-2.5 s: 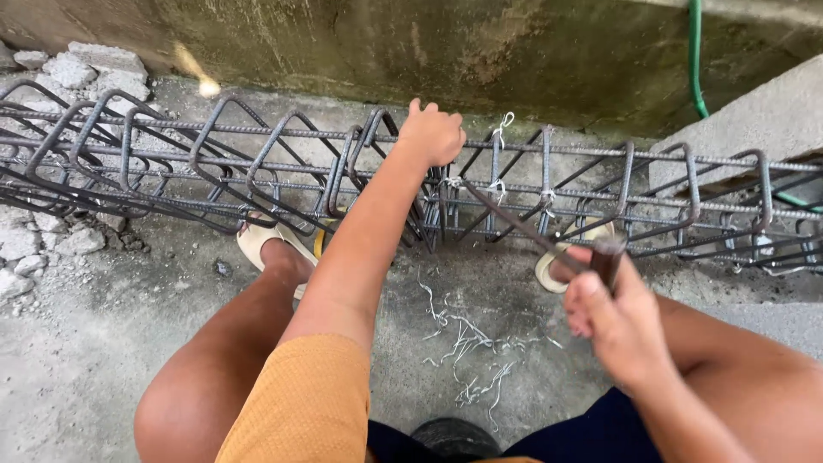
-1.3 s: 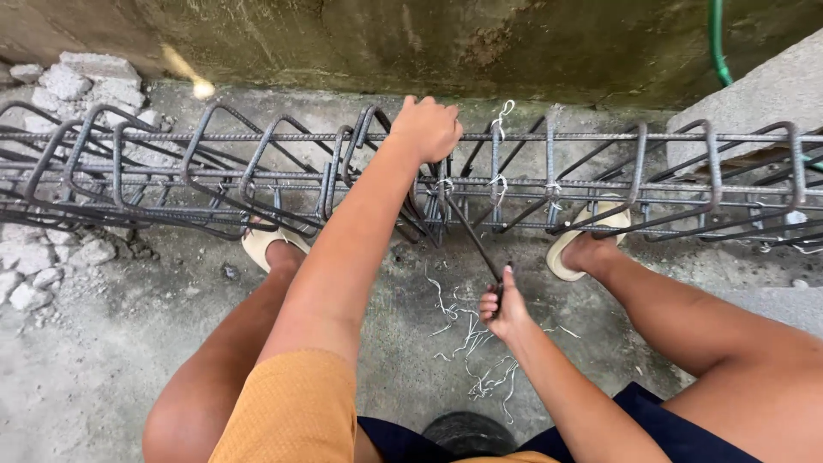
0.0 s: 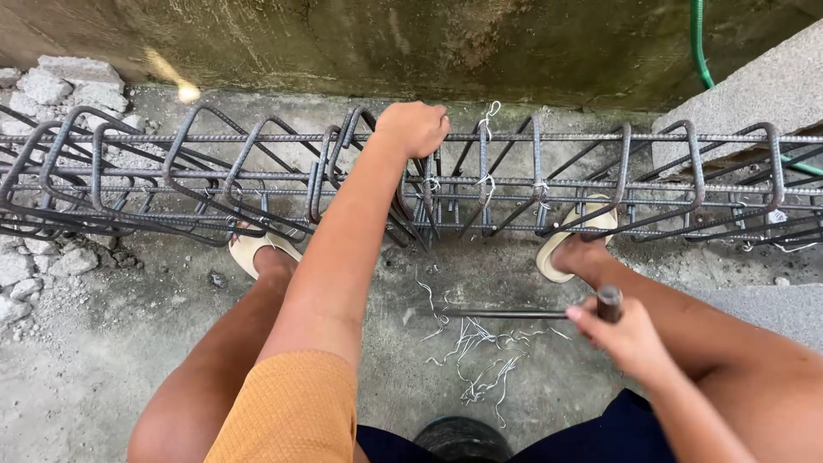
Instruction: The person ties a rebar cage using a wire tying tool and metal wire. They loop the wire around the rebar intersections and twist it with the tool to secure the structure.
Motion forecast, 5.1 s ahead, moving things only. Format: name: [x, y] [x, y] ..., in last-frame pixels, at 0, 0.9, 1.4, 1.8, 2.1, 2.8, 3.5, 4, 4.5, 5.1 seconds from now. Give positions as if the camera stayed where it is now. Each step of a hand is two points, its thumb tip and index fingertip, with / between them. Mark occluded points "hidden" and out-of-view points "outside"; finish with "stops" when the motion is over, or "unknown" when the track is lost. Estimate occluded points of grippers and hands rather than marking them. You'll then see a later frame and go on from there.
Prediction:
metal wire tying hook tool: [547, 314] [544, 229] [553, 218] [655, 245] [613, 252] [625, 267] [604, 274] [578, 272] [539, 265] [551, 261]
square rebar stirrup with overlapping ends: [315, 190] [315, 190] [315, 190] [315, 190] [315, 190] [315, 190] [313, 181] [311, 174] [299, 173] [295, 177]
left hand: [440, 119]/[431, 126] [441, 113]/[431, 120] [441, 111]/[429, 119] [431, 107]/[421, 113] [437, 115]/[434, 113] [438, 116]/[432, 115] [385, 125]/[383, 107] [306, 181]/[278, 205] [309, 182]/[316, 199] [307, 187]/[310, 211]
right hand: [572, 314]/[582, 330] [582, 213]/[587, 233] [595, 208]/[599, 229] [693, 241]/[720, 266] [658, 269]/[667, 259] [666, 282]/[680, 275] [638, 287]/[660, 287] [616, 282]/[633, 275] [560, 277]/[594, 279] [582, 269]/[600, 262]

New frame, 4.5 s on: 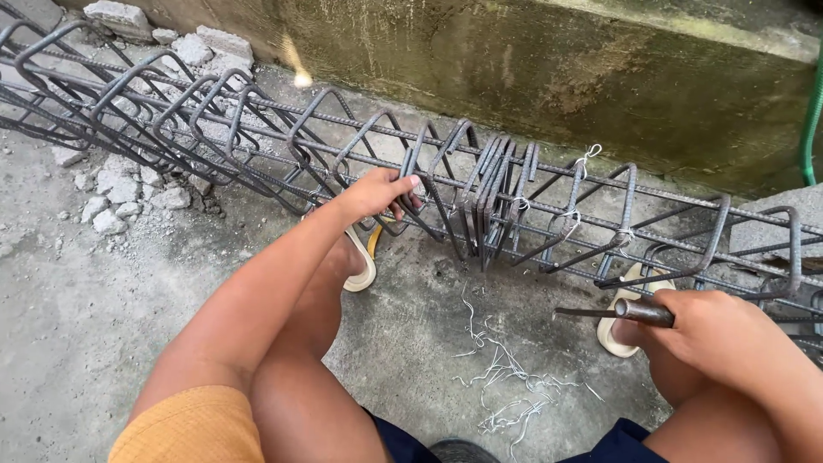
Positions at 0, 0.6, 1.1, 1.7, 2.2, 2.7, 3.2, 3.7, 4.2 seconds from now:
metal wire tying hook tool: [617, 311] [628, 312] [628, 314] [640, 323] [643, 329] [574, 329] [566, 331] [580, 332] [589, 334]
square rebar stirrup with overlapping ends: [409, 170] [407, 172] [433, 174] [426, 163] [406, 161] [385, 158] stops
square rebar stirrup: [440, 154] [440, 154] [440, 154] [440, 154] [449, 153] [468, 160] [468, 162] [457, 159] [424, 156]
left hand: [412, 181]/[412, 197] [411, 184]/[406, 206] [437, 186]/[429, 208] [421, 181]/[396, 150] [452, 160]/[424, 165] [484, 145]/[452, 158] [490, 174]/[476, 179] [480, 162]/[444, 166] [420, 272]/[403, 284]
right hand: [638, 329]/[674, 340] [661, 328]/[681, 327] [655, 333]/[683, 329] [670, 341]/[694, 343] [665, 345]/[678, 338] [603, 355]/[588, 320] [588, 361]/[578, 330] [608, 367]/[597, 334] [621, 369]/[610, 334]

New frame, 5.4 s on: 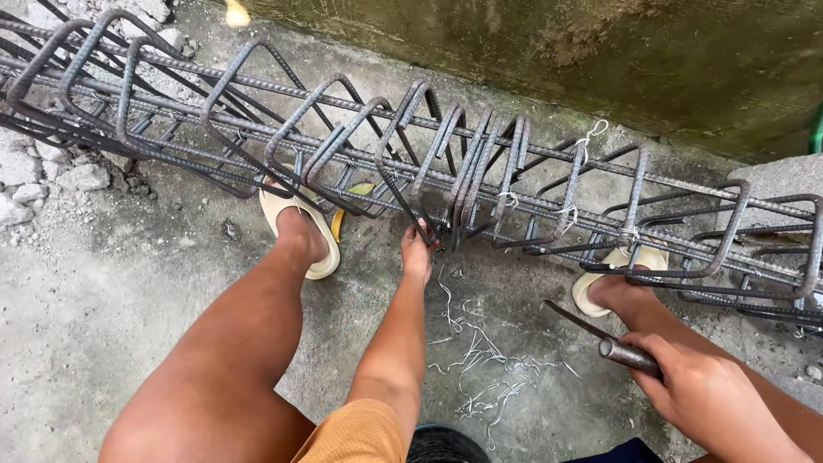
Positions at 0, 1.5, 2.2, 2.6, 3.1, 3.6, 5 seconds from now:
metal wire tying hook tool: [603, 338] [615, 342] [624, 341] [620, 342] [614, 348] [606, 345] [596, 350]
left hand: [419, 221]/[426, 224] [412, 239]/[411, 233] [430, 240]/[432, 243] [435, 248]/[437, 247] [408, 227]/[410, 223] [420, 222]/[418, 222] [414, 225]/[415, 235]
right hand: [641, 379]/[633, 347] [658, 387]/[656, 357] [667, 381]/[668, 356] [661, 382]/[664, 360] [654, 387]/[657, 365] [643, 385]/[640, 356] [631, 388]/[623, 355]

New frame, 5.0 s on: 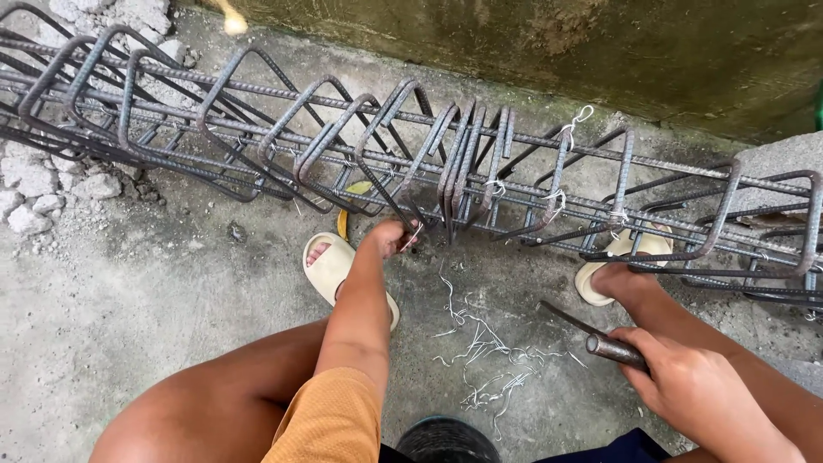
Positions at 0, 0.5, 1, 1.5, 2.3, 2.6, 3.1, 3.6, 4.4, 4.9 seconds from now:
metal wire tying hook tool: [594, 336] [603, 338] [599, 362] [684, 425] [697, 406] [683, 379] [669, 394] [642, 391] [634, 365] [620, 369]
short piece of tie wire: [413, 237] [413, 237] [401, 253] [390, 215] [453, 304] [463, 331] [468, 311] [618, 370] [625, 342] [643, 343]
left hand: [415, 220]/[417, 229] [406, 234]/[416, 243] [401, 249]/[406, 254] [395, 219]/[379, 195] [458, 302]/[436, 322] [464, 343]/[452, 341] [448, 322]/[447, 322] [601, 359]/[578, 357] [607, 337]/[596, 347] [643, 335]/[645, 349]
right hand: [631, 373]/[621, 340] [640, 375]/[637, 344] [643, 404]/[634, 373] outside/[730, 443] [746, 445]/[738, 423] [734, 422]/[717, 391] [718, 431]/[710, 407] [658, 405]/[652, 339] [642, 381]/[664, 352] [628, 390]/[656, 363]

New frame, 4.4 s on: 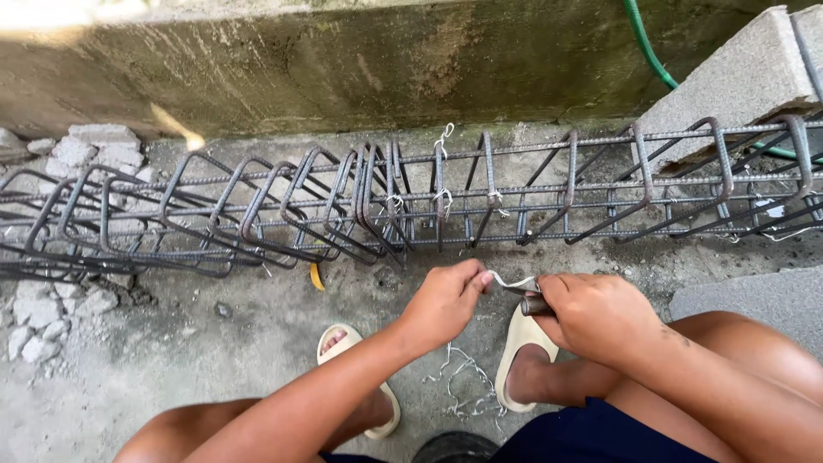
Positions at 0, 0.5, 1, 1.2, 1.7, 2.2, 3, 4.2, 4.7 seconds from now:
metal wire tying hook tool: [531, 302] [522, 309] [527, 295] [529, 306] [541, 316] [538, 318] [541, 315] [664, 194] [615, 225]
short piece of tie wire: [511, 283] [520, 278] [480, 144] [502, 114] hidden hidden hidden hidden [518, 112]
left hand: [485, 279]/[486, 292] [503, 267]/[512, 279] [469, 144]/[467, 139] [494, 108]/[490, 104] [476, 125]/[476, 120] [494, 123]/[490, 125] [496, 129]/[492, 130] [494, 121]/[494, 126] [514, 107]/[506, 106]
right hand: [541, 313]/[548, 284] [533, 324]/[546, 295] [539, 308]/[541, 271] [536, 314]/[540, 280] [549, 332]/[555, 300] [549, 329]/[556, 308] [552, 331]/[560, 308] [718, 244]/[683, 212] [638, 220]/[624, 183]

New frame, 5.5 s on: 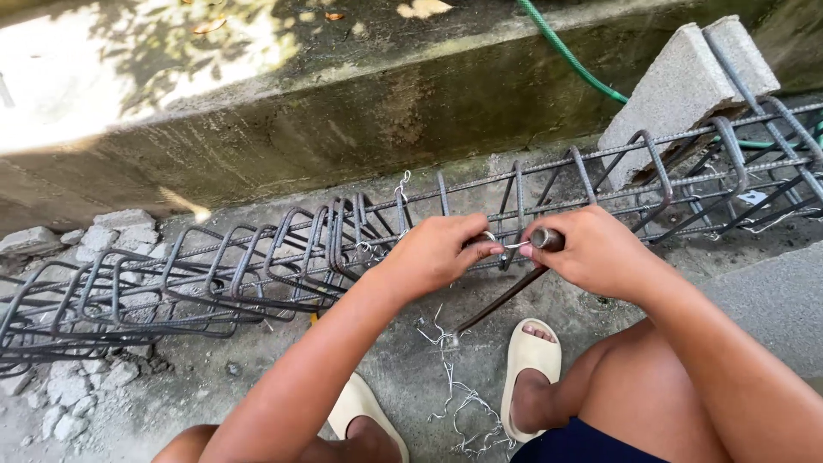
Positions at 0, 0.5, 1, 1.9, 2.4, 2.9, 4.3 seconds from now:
metal wire tying hook tool: [525, 280] [520, 311] [499, 309] [524, 274] [526, 268] [558, 235] [490, 222]
short piece of tie wire: [507, 244] [505, 264] [494, 258] [467, 165] hidden hidden hidden
left hand: [497, 246]/[478, 241] [491, 268]/[478, 261] [482, 256]/[469, 251] [465, 163]/[463, 166] [460, 181]/[453, 171] [457, 190]/[448, 188] [451, 190]/[448, 193]
right hand: [533, 254]/[532, 251] [520, 269]/[530, 287] [507, 281]/[510, 291] [530, 277]/[526, 256] [535, 264]/[531, 253] [586, 225]/[584, 223] [544, 224]/[537, 218]

